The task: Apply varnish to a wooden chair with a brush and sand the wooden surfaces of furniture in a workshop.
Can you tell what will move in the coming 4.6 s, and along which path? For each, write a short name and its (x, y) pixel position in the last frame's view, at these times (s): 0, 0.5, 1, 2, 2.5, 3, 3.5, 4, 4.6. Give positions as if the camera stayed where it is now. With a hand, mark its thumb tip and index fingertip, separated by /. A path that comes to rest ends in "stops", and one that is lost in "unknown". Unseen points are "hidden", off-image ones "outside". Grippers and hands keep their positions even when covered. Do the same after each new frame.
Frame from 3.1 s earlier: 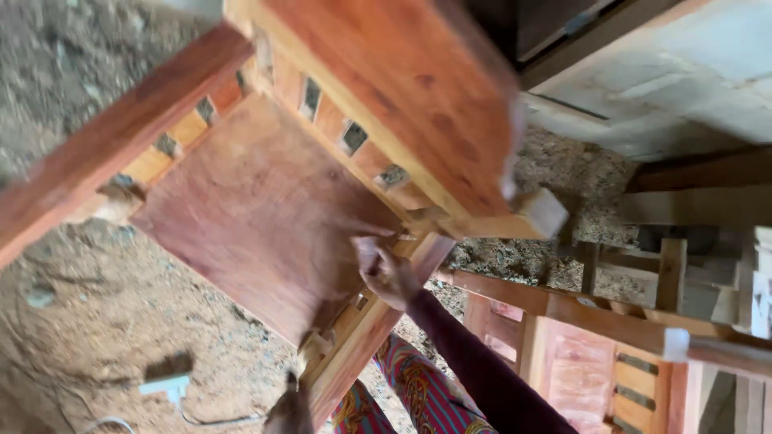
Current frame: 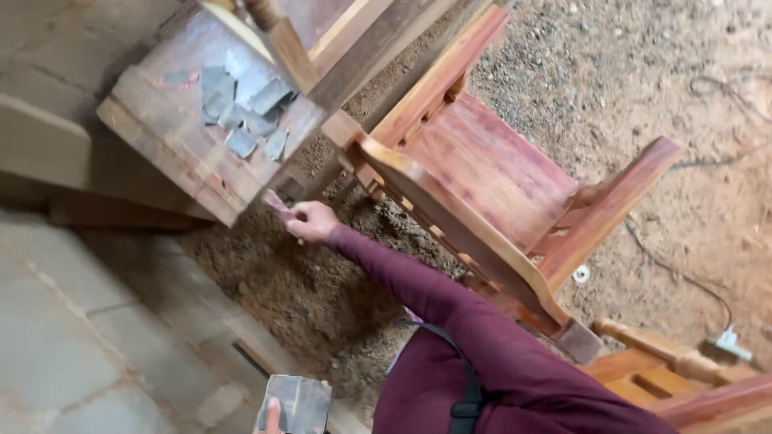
wooden armchair with reddish-brown seat: (688, 392) (688, 392) (688, 392) (688, 392) outside outside outside outside outside
small pinkish sandpaper scrap: (277, 205) (229, 108) (229, 108) hidden hidden hidden hidden hidden hidden
right hand: (288, 227)/(287, 224) (243, 177)/(246, 163) (320, 300)/(354, 240) outside outside outside outside outside outside

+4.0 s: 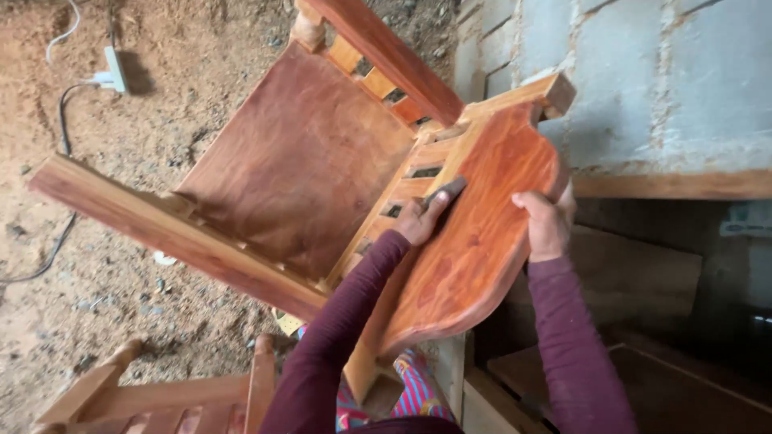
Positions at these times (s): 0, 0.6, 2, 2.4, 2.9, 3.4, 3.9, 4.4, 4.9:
wooden armchair with reddish-brown seat: (350, 193) (345, 194) (480, 180) (523, 174) (483, 174) (442, 167) (444, 126) (423, 102) (408, 87)
gray sandpaper piece: (444, 194) (443, 212) (441, 274) (471, 303) (509, 278) (582, 188) (490, 141) (474, 148) (503, 93)
left hand: (443, 210)/(453, 202) (443, 224)/(446, 207) (428, 286)/(440, 266) (504, 273)/(477, 252) (510, 285)/(512, 255) (572, 203)/(603, 166) (501, 144)/(494, 169) (480, 139)/(473, 166) (513, 88)/(503, 102)
right hand: (523, 200)/(540, 159) (526, 198)/(542, 155) (514, 187)/(556, 156) (520, 165)/(539, 143) (522, 122)/(487, 132) (493, 118)/(465, 117) (563, 106)/(552, 99) (536, 64)/(527, 67) (539, 66)/(528, 71)

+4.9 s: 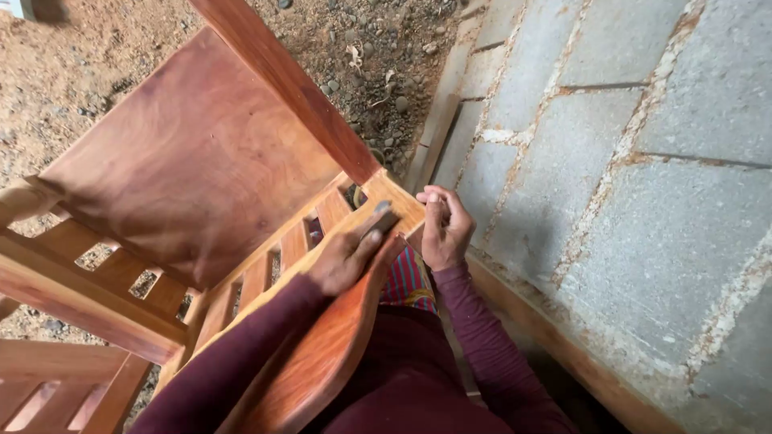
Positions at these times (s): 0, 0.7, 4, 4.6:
wooden armchair with reddish-brown seat: (229, 217) (225, 215) (214, 228) (181, 246)
gray sandpaper piece: (378, 222) (376, 175) outside outside
left hand: (378, 230)/(384, 223) (370, 168)/(367, 163) outside outside
right hand: (434, 196)/(429, 190) (432, 201)/(421, 196) (384, 128)/(390, 147) (381, 145)/(386, 162)

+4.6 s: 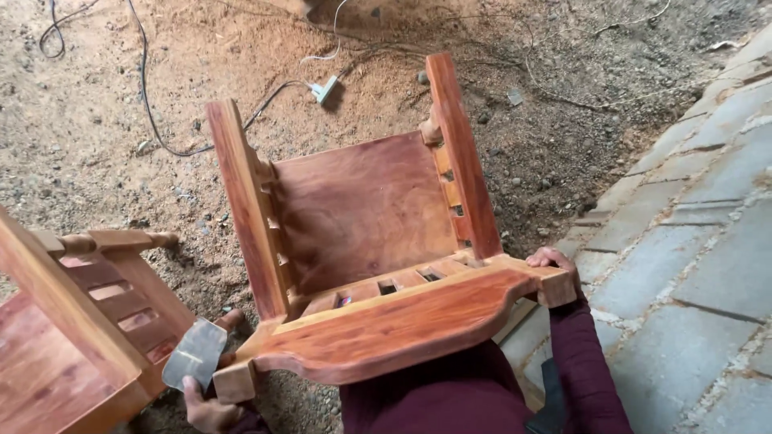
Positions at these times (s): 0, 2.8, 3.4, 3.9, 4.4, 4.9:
wooden armchair with reddish-brown seat: (368, 247) (336, 252) stops
gray sandpaper piece: (195, 354) hidden hidden (434, 230) (438, 171) (403, 182)
right hand: (549, 251)/(545, 265) (479, 191)/(466, 165) (599, 163)/(594, 161) (476, 76)/(470, 76) (448, 77)/(440, 76) (442, 103)/(436, 78)

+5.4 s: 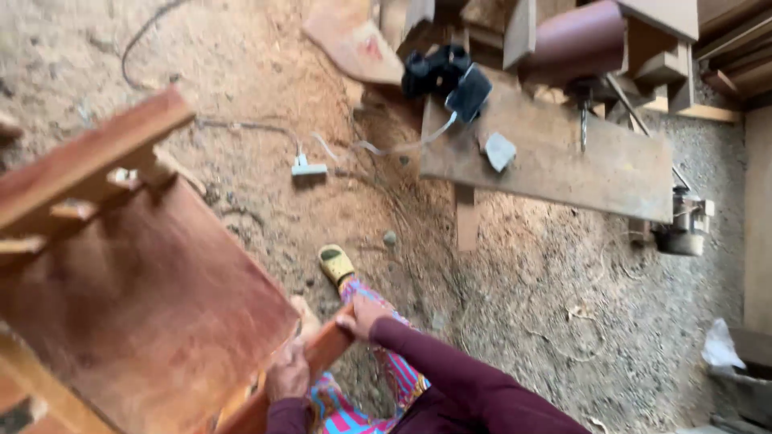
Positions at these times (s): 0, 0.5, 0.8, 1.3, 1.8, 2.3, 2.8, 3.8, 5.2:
gray sandpaper piece: (196, 315) (154, 293) (154, 293) (154, 293) (154, 293) (154, 293) (154, 293) (154, 293) hidden
wood offcut with red putty patch: (364, 52) (364, 52) (364, 52) (369, 49) (326, 37) (293, 65) (328, 211) (393, 121) outside
left hand: (287, 340)/(283, 337) (239, 208)/(213, 203) (332, 74)/(324, 86) (342, 59)/(342, 66) (303, 59)/(297, 63) (263, 96)/(261, 97) (288, 239)/(293, 242) (298, 317)/(293, 322) (122, 133)/(98, 153)
right hand: (339, 312)/(355, 295) (385, 247)/(386, 242) (388, 238)/(386, 237) (402, 227)/(399, 225) (405, 212)/(402, 211) (391, 190)/(385, 185) (408, 206)/(375, 209) (417, 166)/(406, 148) outside

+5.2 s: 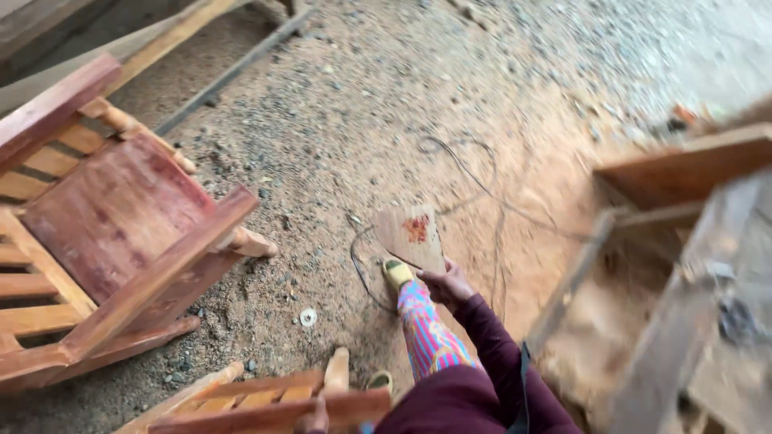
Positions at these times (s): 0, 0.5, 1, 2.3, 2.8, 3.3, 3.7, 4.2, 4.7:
wood offcut with red putty patch: (411, 236) (409, 162) (399, 85) outside outside (380, 47) (337, 45) (273, 82) (321, 109)
blue-handled chisel: hidden hidden outside outside outside outside outside outside (282, 309)
right hand: (419, 277)/(423, 270) (418, 187)/(424, 183) (410, 112)/(414, 109) outside/(328, 8) (326, 0)/(335, 9) (382, 76)/(388, 70) (346, 74)/(348, 72) (298, 101)/(300, 102) (350, 109)/(353, 113)

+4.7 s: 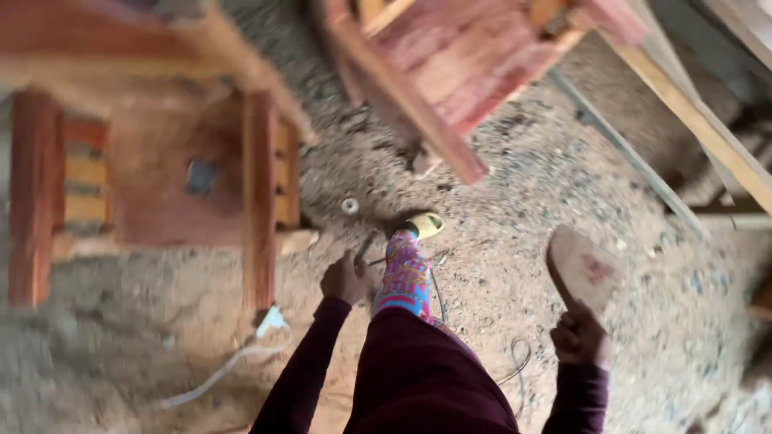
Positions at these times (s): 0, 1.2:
wood offcut with red putty patch: (584, 270) (488, 235)
blue-handled chisel: (359, 257) (170, 405)
left hand: (363, 262)/(353, 256) (201, 383)/(199, 370)
right hand: (582, 303)/(576, 306) (497, 270)/(490, 270)

